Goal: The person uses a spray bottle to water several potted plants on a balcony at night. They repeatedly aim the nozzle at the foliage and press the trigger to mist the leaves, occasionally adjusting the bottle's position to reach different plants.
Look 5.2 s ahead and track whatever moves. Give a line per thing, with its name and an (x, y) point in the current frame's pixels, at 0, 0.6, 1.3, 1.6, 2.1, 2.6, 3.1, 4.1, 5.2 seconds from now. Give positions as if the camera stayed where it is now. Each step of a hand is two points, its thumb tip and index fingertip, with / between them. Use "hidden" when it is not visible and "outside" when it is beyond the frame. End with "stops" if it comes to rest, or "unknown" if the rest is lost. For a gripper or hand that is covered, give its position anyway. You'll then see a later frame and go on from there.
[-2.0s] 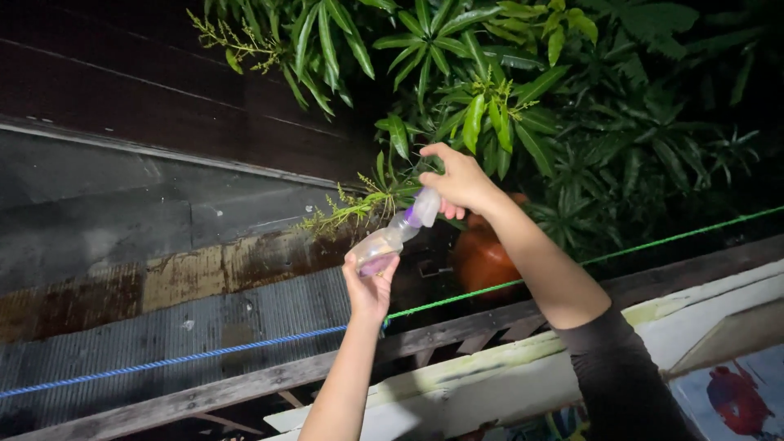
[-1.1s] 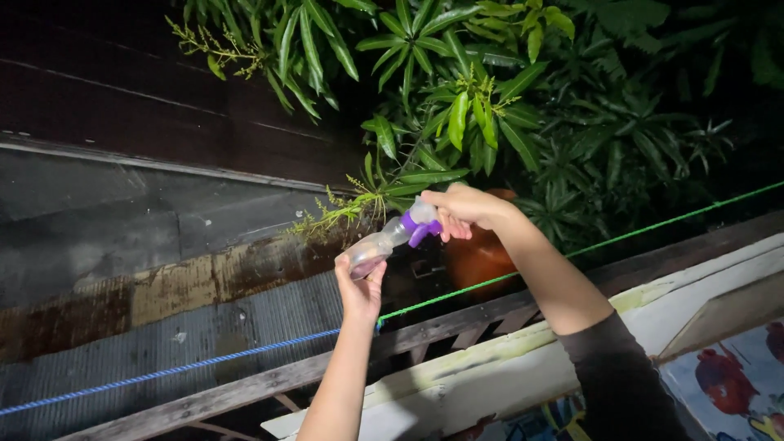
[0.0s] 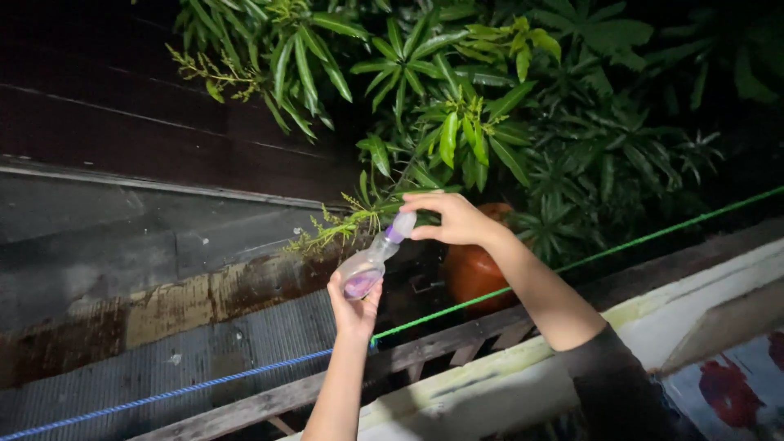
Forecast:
clear spray bottle with purple nozzle: (375, 255) (382, 255) (379, 253) (368, 257) (363, 261) (396, 262) (396, 252) (416, 242) (397, 283)
left hand: (335, 266)/(351, 270) (339, 263)/(357, 266) (337, 271)/(339, 258) (332, 270)/(360, 263) (328, 281)/(340, 268) (403, 297)/(357, 255) (388, 289)/(362, 268) (422, 276)/(410, 254) (393, 307)/(378, 286)
right hand: (413, 233)/(401, 207) (435, 235)/(417, 210) (412, 209)/(416, 235) (388, 246)/(390, 213) (376, 246)/(385, 227) (401, 225)/(396, 227) (400, 219)/(398, 201) (399, 220)/(411, 183) (378, 272)/(378, 254)

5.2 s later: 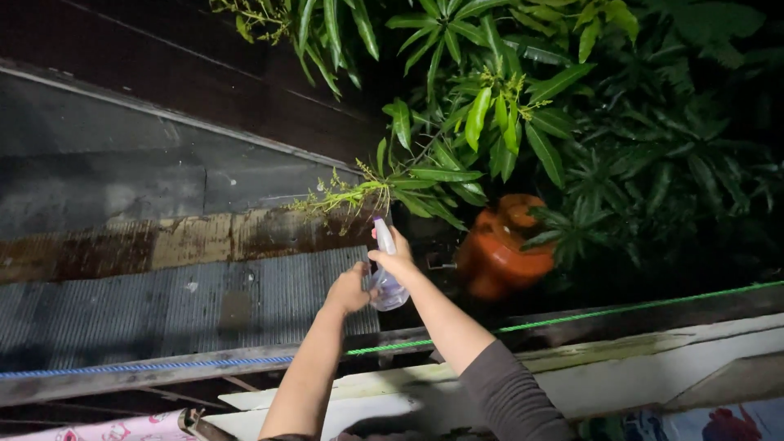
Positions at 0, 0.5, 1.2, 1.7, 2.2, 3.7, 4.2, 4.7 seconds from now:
clear spray bottle with purple nozzle: (387, 271) (382, 273) (380, 280) (377, 281) (378, 282) (380, 290) stops
left hand: (378, 294)/(368, 269) (391, 301)/(370, 271) (393, 289)/(370, 276) (391, 293)/(369, 280) (390, 294)/(368, 282) (397, 294)/(374, 277) stops
right hand: (368, 256)/(373, 237) (360, 262)/(364, 242) (359, 266)/(361, 249) (356, 268)/(357, 252) (356, 269)/(358, 257) (356, 269)/(359, 253) (350, 272)/(354, 258) (351, 272)/(353, 257)

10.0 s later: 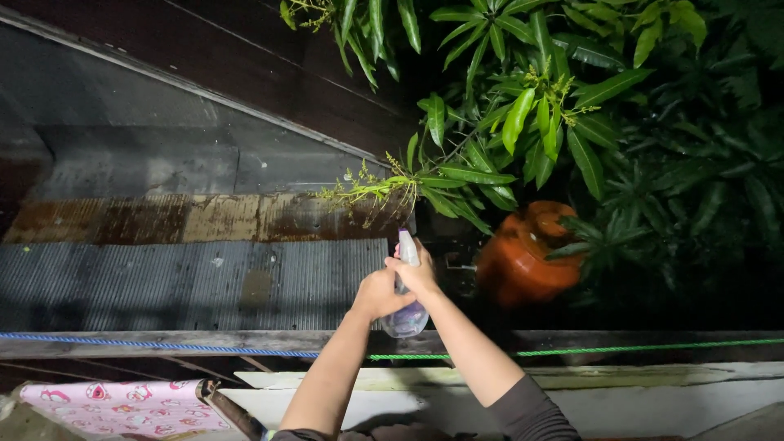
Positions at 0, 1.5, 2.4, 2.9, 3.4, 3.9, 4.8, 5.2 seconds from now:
left hand: (421, 293)/(398, 275) (424, 297)/(401, 270) (421, 299)/(399, 282) (425, 299)/(405, 260) (425, 296)/(401, 271) (424, 297)/(401, 276) (418, 299)/(402, 268) (418, 299)/(402, 266)
right hand: (386, 261)/(396, 250) (394, 260)/(402, 251) (383, 271)/(381, 256) (391, 267)/(389, 255) (387, 265)/(389, 256) (386, 264)/(388, 256) (389, 260)/(396, 250) (388, 260)/(394, 247)

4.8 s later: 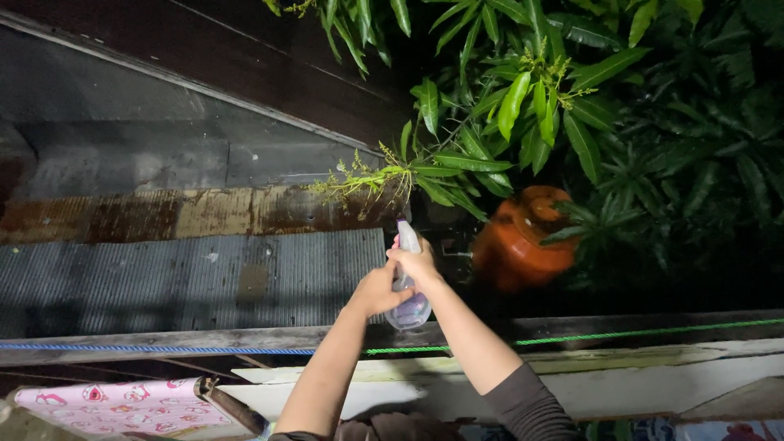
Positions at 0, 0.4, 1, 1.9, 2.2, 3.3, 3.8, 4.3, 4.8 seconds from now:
clear spray bottle with purple nozzle: (408, 282) (406, 282) (404, 274) (404, 279) (404, 278) (406, 272) (403, 271) (405, 241) (489, 250)
left hand: (416, 291)/(398, 260) (416, 291)/(399, 258) (413, 286)/(393, 261) (414, 289)/(393, 260) (415, 288)/(393, 261) (412, 288)/(389, 257) (409, 286)/(391, 257) (415, 260)/(402, 221) (491, 259)/(491, 220)
right hand: (385, 253)/(392, 242) (384, 252)/(390, 239) (385, 252)/(389, 237) (385, 254)/(389, 238) (384, 254)/(389, 237) (386, 251)/(393, 238) (383, 249)/(390, 235) (388, 225)/(396, 207) (469, 219)/(486, 198)

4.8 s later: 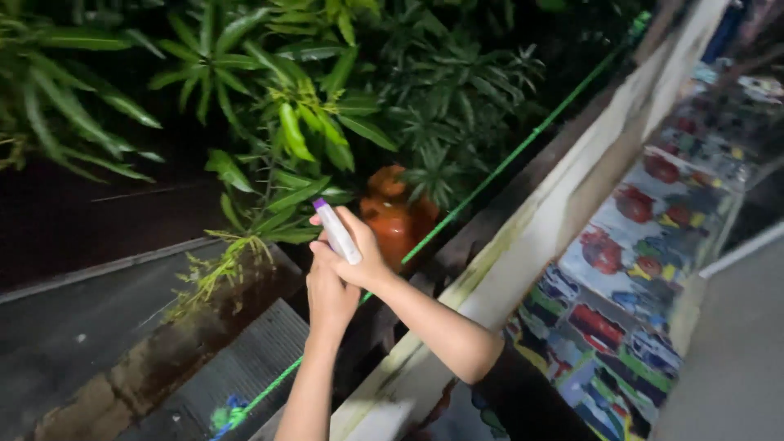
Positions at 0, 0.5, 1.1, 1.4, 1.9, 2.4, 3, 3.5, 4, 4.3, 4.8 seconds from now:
clear spray bottle with purple nozzle: (347, 255) (389, 220) (413, 184) (401, 197) (380, 222) (383, 243) (389, 259) (387, 261) (387, 265) (383, 268) (356, 249)
left hand: (355, 260)/(334, 232) (398, 231)/(383, 214) (426, 194)/(406, 184) (413, 201)/(380, 185) (392, 217)/(361, 212) (335, 273)/(294, 264) (329, 272)/(295, 262) (330, 277)/(296, 267) (335, 273)/(304, 261) (335, 262)/(318, 244) (295, 306)/(282, 293)
right hand: (314, 244)/(313, 220) (366, 198)/(369, 181) (385, 173)/(391, 153) (371, 185)/(376, 170) (346, 217)/(345, 194) (356, 241)/(353, 223) (352, 259)/(343, 244) (354, 265)/(344, 249) (352, 264)/(345, 252) (349, 266)/(343, 254) (321, 256)/(311, 240)

